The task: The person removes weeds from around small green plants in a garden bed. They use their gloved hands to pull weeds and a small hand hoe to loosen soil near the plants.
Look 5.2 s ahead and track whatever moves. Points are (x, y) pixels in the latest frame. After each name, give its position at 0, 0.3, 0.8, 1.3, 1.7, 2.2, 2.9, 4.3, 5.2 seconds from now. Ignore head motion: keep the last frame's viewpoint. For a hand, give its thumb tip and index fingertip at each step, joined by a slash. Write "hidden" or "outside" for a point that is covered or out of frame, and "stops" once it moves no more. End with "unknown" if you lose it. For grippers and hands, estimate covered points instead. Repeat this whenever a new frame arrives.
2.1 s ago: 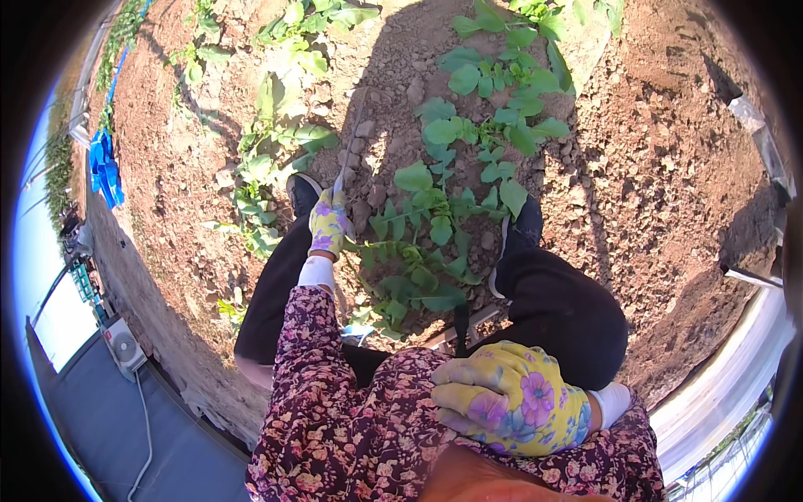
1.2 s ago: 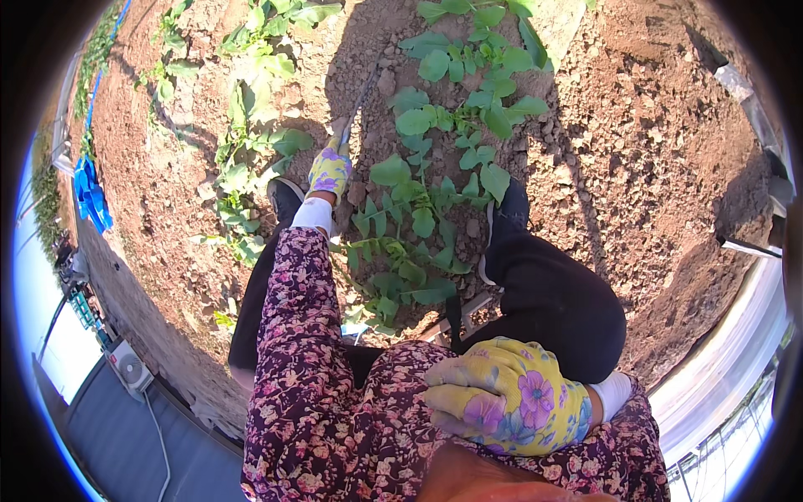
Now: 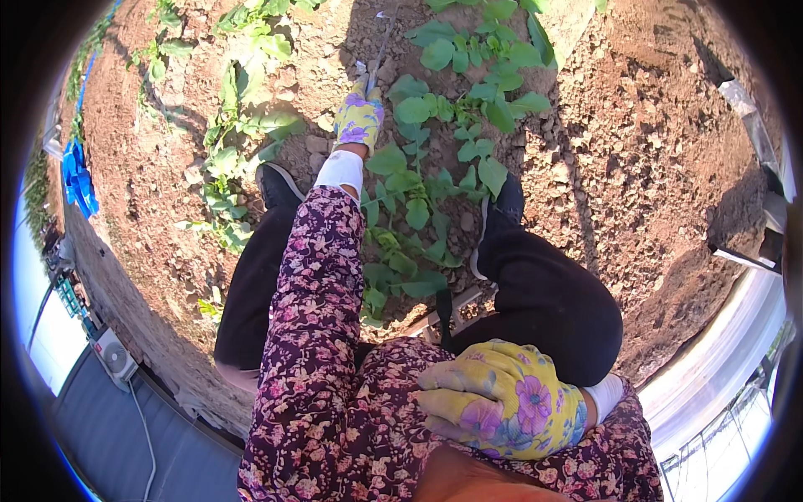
small metal hand hoe: (378, 63) (378, 107) (342, 73) (292, 155) (280, 155) (293, 148) (311, 134) (322, 161) (233, 224)
left hand: (375, 101)/(365, 89) (369, 144)/(361, 127) (332, 109)/(323, 97) (289, 192)/(281, 187) (286, 195)/(280, 193) (292, 186)/(290, 182) (312, 178)/(302, 171) (325, 200)/(314, 196) (234, 245)/(245, 247)
right hand: (442, 422)/(420, 404) (446, 413)/(432, 397) (437, 427)/(427, 413) (417, 443)/(405, 429) (416, 442)/(401, 431) (414, 444)/(397, 432) (417, 446)/(406, 432) (414, 442)/(398, 431) (381, 442)/(366, 439)

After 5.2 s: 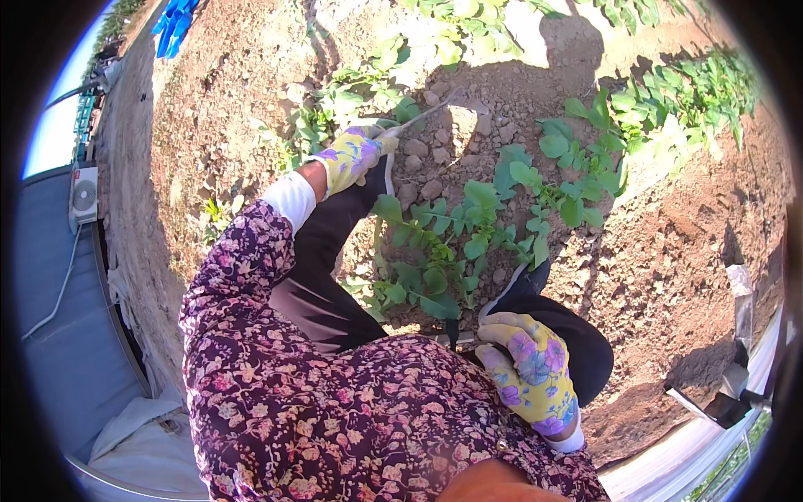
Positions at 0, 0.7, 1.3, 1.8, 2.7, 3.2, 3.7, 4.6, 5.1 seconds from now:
small metal hand hoe: (408, 124) (258, 195) (226, 204) (254, 244) (288, 298) (272, 288) (303, 279) (294, 248) (271, 273)
left hand: (401, 138)/(391, 149) (259, 220)/(262, 218) (230, 211)/(234, 206) (268, 268)/(259, 257) (298, 331)/(292, 324) (292, 313)/(294, 313) (298, 316)/(295, 315) (285, 271)/(282, 277) (260, 309)/(258, 309)
right hand: (486, 349)/(488, 333) (456, 316)/(450, 307) (428, 289)/(434, 274) (425, 294)/(429, 278) (424, 300)/(431, 284) (418, 301)/(421, 284) (424, 296)/(425, 279) (418, 293)/(420, 277) (424, 300)/(424, 281)

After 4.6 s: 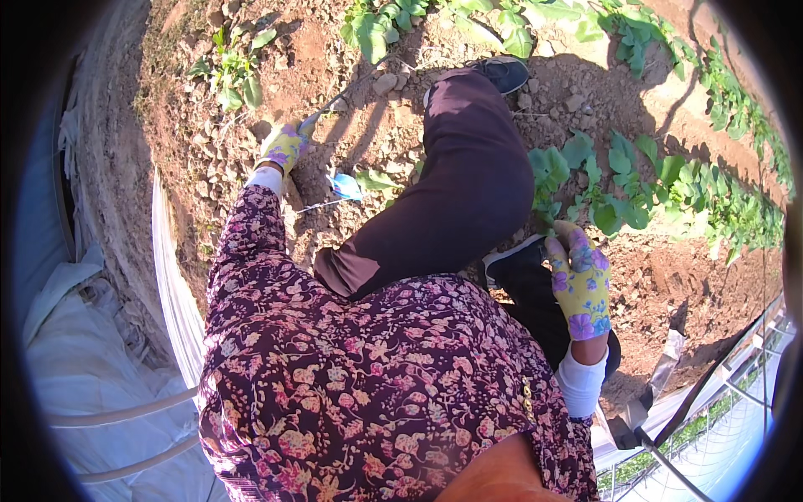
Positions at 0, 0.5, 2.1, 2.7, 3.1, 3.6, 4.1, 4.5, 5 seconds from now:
small metal hand hoe: (333, 102) (291, 122) (307, 142) (338, 114) outside outside outside outside outside
left hand: (311, 125)/(298, 131) (260, 166)/(252, 164) (284, 192)/(274, 194) (301, 153)/(286, 154) (368, 41)/(364, 25) outside outside outside (540, 4)/(539, 4)
right hand: (552, 243)/(557, 227) (556, 254)/(561, 234) (560, 251)/(565, 232) (567, 249)/(574, 234) (587, 255)/(598, 230) (611, 233)/(622, 204) (609, 235)/(619, 207) (611, 234)/(620, 207) (605, 220)/(614, 199)

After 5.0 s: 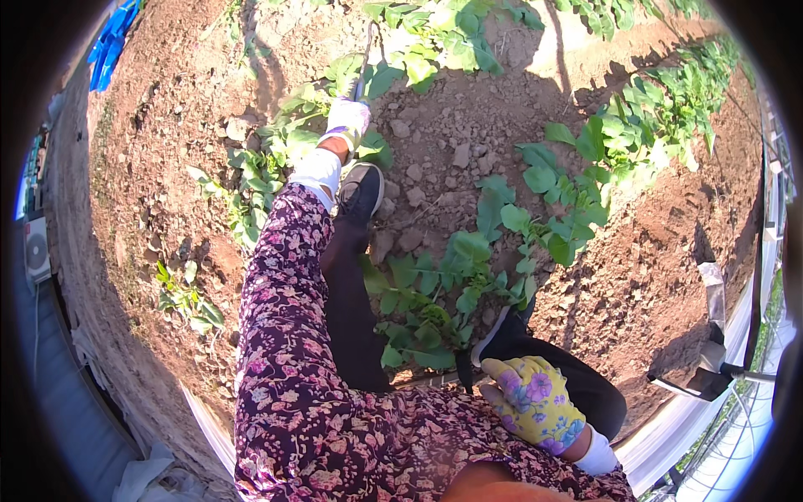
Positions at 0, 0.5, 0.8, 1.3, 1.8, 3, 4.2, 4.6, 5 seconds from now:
small metal hand hoe: (364, 67) (328, 72) (323, 85) (277, 81) (242, 115) (709, 283) (627, 179) (619, 182) (602, 160)
left hand: (354, 110)/(353, 108) (332, 94)/(331, 90) (320, 108)/(318, 98) (287, 105)/(281, 101) (241, 157)/(235, 162) (603, 392)/(643, 335) (621, 279)/(598, 217) (635, 287)/(620, 260) (596, 296)/(593, 271)
right hand: (485, 392)/(486, 368) (489, 406)/(482, 369) (484, 404)/(480, 370) (478, 399)/(476, 370) (483, 412)/(487, 388) (629, 385)/(627, 352) (636, 228)/(612, 231) (669, 262)/(654, 252) (504, 456)/(508, 451)

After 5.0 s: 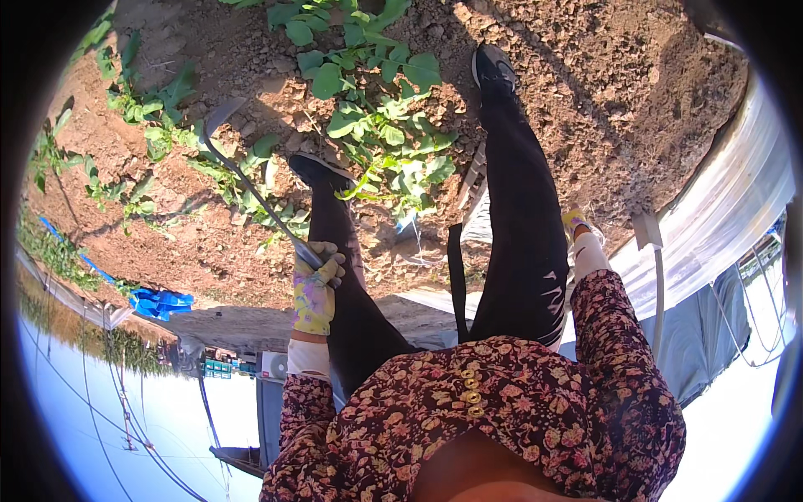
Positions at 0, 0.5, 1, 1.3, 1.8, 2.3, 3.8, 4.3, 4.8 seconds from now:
small metal hand hoe: (255, 195) (249, 185) (302, 122) (324, 170) (383, 199) (413, 237) (396, 244) (398, 232) (386, 208)
wooden folding stool with green woven seat: (479, 207) (479, 207) (550, 289) (547, 279) (228, 201) (226, 168) (252, 141) (267, 146) (273, 140)
left hand: (335, 260)/(324, 248) (283, 230)/(283, 237) (282, 188)/(282, 184) (295, 238)/(293, 232) (304, 300)/(314, 292) (309, 330)/(312, 316) (307, 319)/(313, 305) (314, 314)/(319, 301) (277, 354)/(277, 336)
right hand: (562, 223)/(568, 212) (536, 262)/(545, 255) (576, 286)/(591, 276) (610, 297)/(633, 271) (229, 253)/(231, 226) (235, 209)/(236, 193) (259, 169)/(258, 161) (273, 176)/(280, 180) (302, 286)/(312, 272)

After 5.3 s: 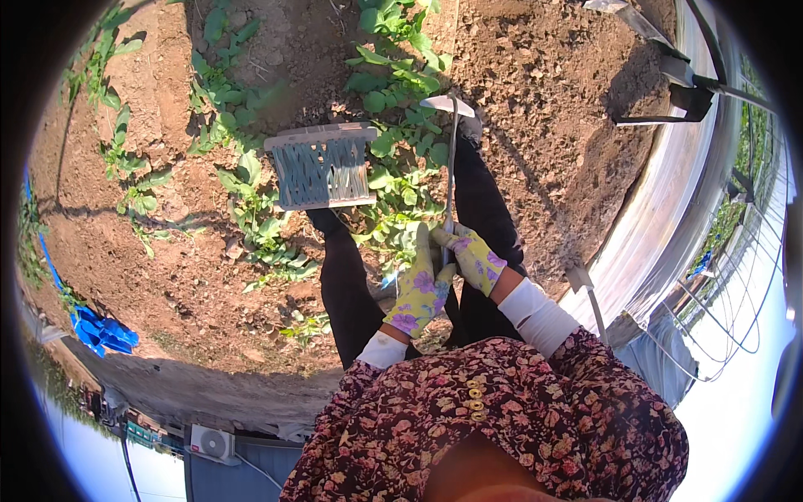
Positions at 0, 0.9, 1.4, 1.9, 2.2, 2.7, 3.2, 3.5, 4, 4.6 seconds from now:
small metal hand hoe: (450, 182) (508, 66) stops
left hand: (446, 269)/(423, 233) (450, 339)/(436, 327) (690, 304)/(672, 307) (457, 128)/(444, 116) (291, 92)/(282, 102) outside outside outside outside (243, 96)/(240, 94)
right hand: (437, 227)/(433, 230) (598, 276)/(587, 242) (633, 230)/(630, 229) (602, 173)/(596, 171) (551, 151)/(551, 156) (468, 19)/(462, 15) outside outside outside outside

